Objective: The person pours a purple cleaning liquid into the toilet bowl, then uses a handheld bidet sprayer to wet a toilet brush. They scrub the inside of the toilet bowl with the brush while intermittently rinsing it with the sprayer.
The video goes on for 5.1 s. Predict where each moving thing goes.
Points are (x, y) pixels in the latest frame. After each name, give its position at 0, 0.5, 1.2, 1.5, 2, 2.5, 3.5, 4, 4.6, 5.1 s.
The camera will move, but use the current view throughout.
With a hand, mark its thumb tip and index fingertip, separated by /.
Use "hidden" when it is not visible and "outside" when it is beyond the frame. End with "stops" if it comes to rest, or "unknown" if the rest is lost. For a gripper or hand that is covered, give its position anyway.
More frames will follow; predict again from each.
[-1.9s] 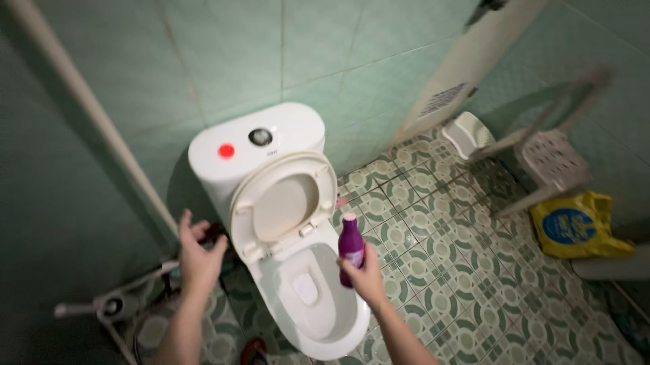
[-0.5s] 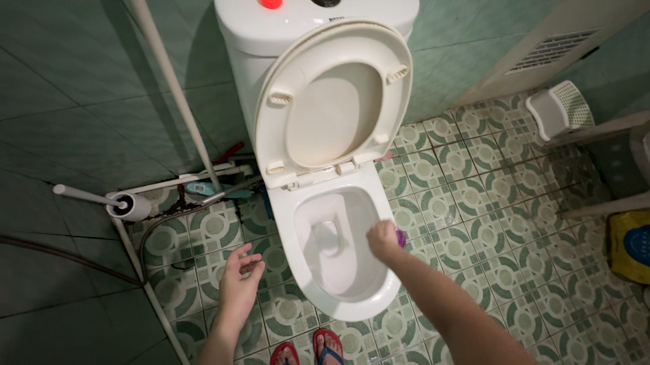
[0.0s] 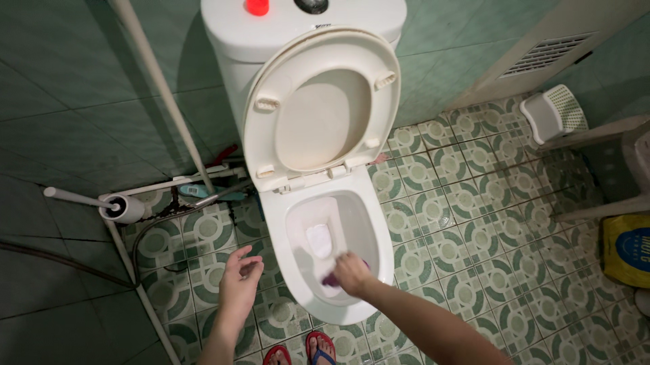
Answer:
purple cleaner bottle: (334, 278) (382, 261) outside outside outside stops
left hand: (261, 263)/(250, 248) (268, 256)/(259, 242) (193, 224)/(184, 210) (164, 220)/(158, 205) (57, 207)/(58, 194) (12, 207)/(13, 196) outside outside outside outside
right hand: (337, 283)/(342, 279) (374, 274)/(381, 253) outside outside (133, 163)/(141, 134) (175, 158)/(183, 150) (86, 193)/(79, 182) (104, 185)/(99, 185) (77, 195)/(78, 169) outside

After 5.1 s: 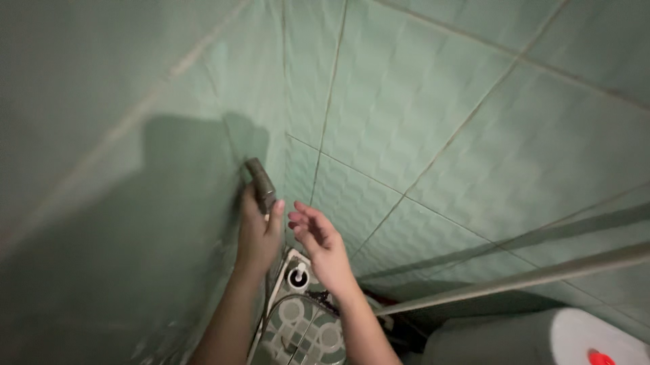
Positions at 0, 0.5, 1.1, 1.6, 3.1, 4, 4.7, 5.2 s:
metal handheld bidet sprayer: (262, 187) (250, 173) (309, 202) (318, 256) (307, 227) (281, 301) (291, 284) (289, 292)
white toilet brush with black bristles: (300, 273) (300, 273) (300, 273) (300, 273) (300, 273) (300, 273) (304, 259) (307, 264)
left hand: (280, 202)/(255, 179) (272, 204)/(250, 174) (324, 228)/(317, 203) (329, 294)/(324, 288) (325, 219)/(319, 236) (287, 296)/(292, 312) (298, 285)/(303, 288) (299, 292)/(303, 298)
right hand: (300, 229)/(297, 204) (298, 223)/(293, 196) (348, 203)/(330, 195) (334, 211)/(325, 219) (323, 324)/(328, 328) (340, 274)/(337, 288) (299, 255)/(304, 248) (306, 257)/(308, 256)

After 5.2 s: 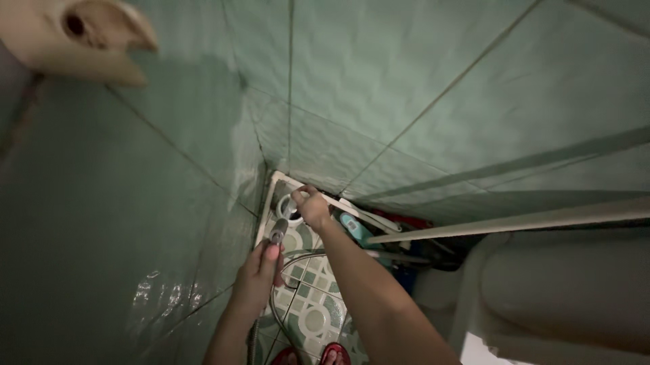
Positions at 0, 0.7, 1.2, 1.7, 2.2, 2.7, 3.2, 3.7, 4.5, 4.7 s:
metal handheld bidet sprayer: (276, 240) (265, 234) (266, 236) (264, 235) (263, 234) (262, 231) (264, 229) (261, 230) (257, 219) (261, 217)
white toilet brush with black bristles: (297, 204) (302, 190) (312, 227) (306, 229) (310, 225) (317, 227) (318, 235) (318, 231) (288, 194) (301, 206)
left hand: (277, 243)/(286, 250) (261, 240)/(277, 251) (264, 242)/(278, 254) (260, 239)/(273, 258) (260, 238)/(274, 256) (259, 236)/(273, 249) (260, 235)/(274, 247) (261, 236)/(275, 251) (255, 225)/(267, 235) (258, 223)/(269, 238)
right hand: (295, 194)/(298, 193) (304, 186)/(309, 183) (321, 239)/(313, 243) (319, 249)/(315, 256) (315, 242)/(310, 249) (322, 259)/(330, 260) (336, 275)/(343, 261) (325, 257)/(322, 269) (298, 192)/(300, 188) (304, 213)/(312, 214)

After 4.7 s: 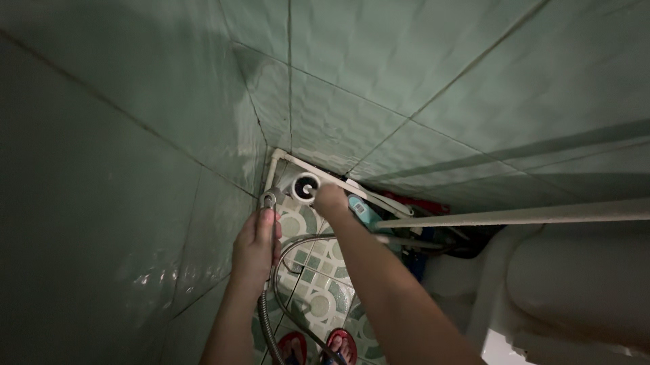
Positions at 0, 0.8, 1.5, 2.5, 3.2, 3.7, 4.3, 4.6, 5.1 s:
metal handheld bidet sprayer: (269, 205) (282, 225) (295, 236) (272, 234) (287, 250) (316, 322) outside outside outside
white toilet brush with black bristles: (312, 191) (320, 226) (329, 241) (303, 201) (337, 228) (408, 339) outside outside outside
white toilet brush holder cup: (306, 189) (302, 188) (318, 193) (290, 193) (283, 197) stops
left hand: (266, 211)/(278, 227) (280, 230)/(290, 237) (292, 244)/(302, 257) (272, 241)/(284, 252) (284, 255)/(300, 261) (317, 336)/(326, 323) outside outside outside
right hand: (313, 197)/(321, 197) (331, 255)/(333, 245) (334, 264)/(338, 256) (315, 219)/(317, 211) (342, 269)/(349, 270) outside outside outside outside

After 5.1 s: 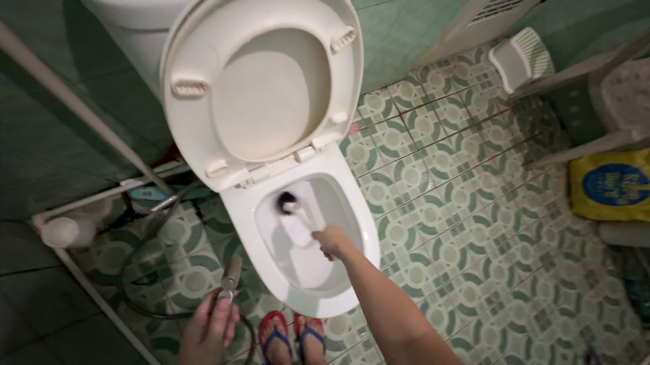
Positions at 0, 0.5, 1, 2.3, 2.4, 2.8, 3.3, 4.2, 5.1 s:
metal handheld bidet sprayer: (229, 287) (233, 278) (237, 276) (253, 236) (253, 237) (247, 248) (234, 249) (237, 241) (256, 244)
white toilet brush with black bristles: (305, 219) (317, 212) (295, 219) (327, 205) (307, 212) (284, 233) (320, 203) (308, 261) (340, 197)
left hand: (222, 296)/(232, 288) (226, 294)/(236, 287) (233, 292)/(244, 289) (251, 245)/(262, 250) (251, 247)/(262, 253) (245, 259)/(255, 259) (229, 260)/(241, 259) (232, 252)/(244, 254) (252, 256)/(263, 256)
right hand: (320, 244)/(317, 241) (312, 239)/(318, 245) (310, 246)/(317, 248) (319, 231)/(321, 234) (313, 234)/(316, 236) (302, 242)/(307, 241) (311, 231)/(317, 226) (334, 270)/(335, 265) (363, 225)/(357, 214)

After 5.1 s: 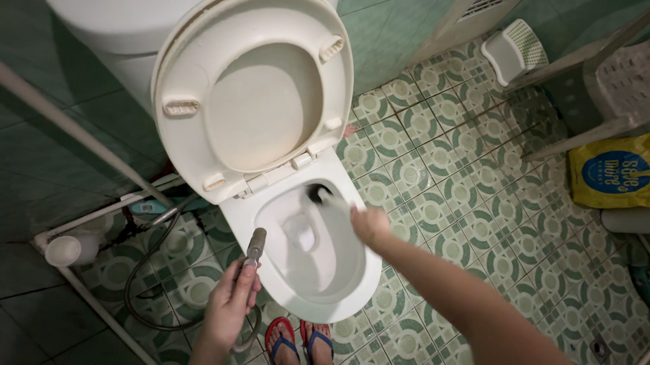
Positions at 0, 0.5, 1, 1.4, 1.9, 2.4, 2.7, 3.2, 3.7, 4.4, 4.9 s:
metal handheld bidet sprayer: (254, 254) (254, 254) (252, 257) (256, 253) (256, 251) (254, 250) (258, 247) (252, 257) (248, 258) (242, 260) (250, 267)
white toilet brush with black bristles: (337, 203) (349, 250) (288, 251) (287, 237) (325, 215) (291, 233) (287, 234) (320, 215) (349, 258) (355, 247) (320, 296)
right hand: (362, 229)/(355, 218) (363, 242)/(356, 233) (313, 272)/(318, 263) (307, 259)/(310, 244) (327, 244)/(333, 233) (315, 256)/(317, 240) (310, 258)/(314, 244) (320, 244)/(325, 233) (367, 253)/(370, 253) (377, 267)/(379, 266) (378, 301)/(370, 271)

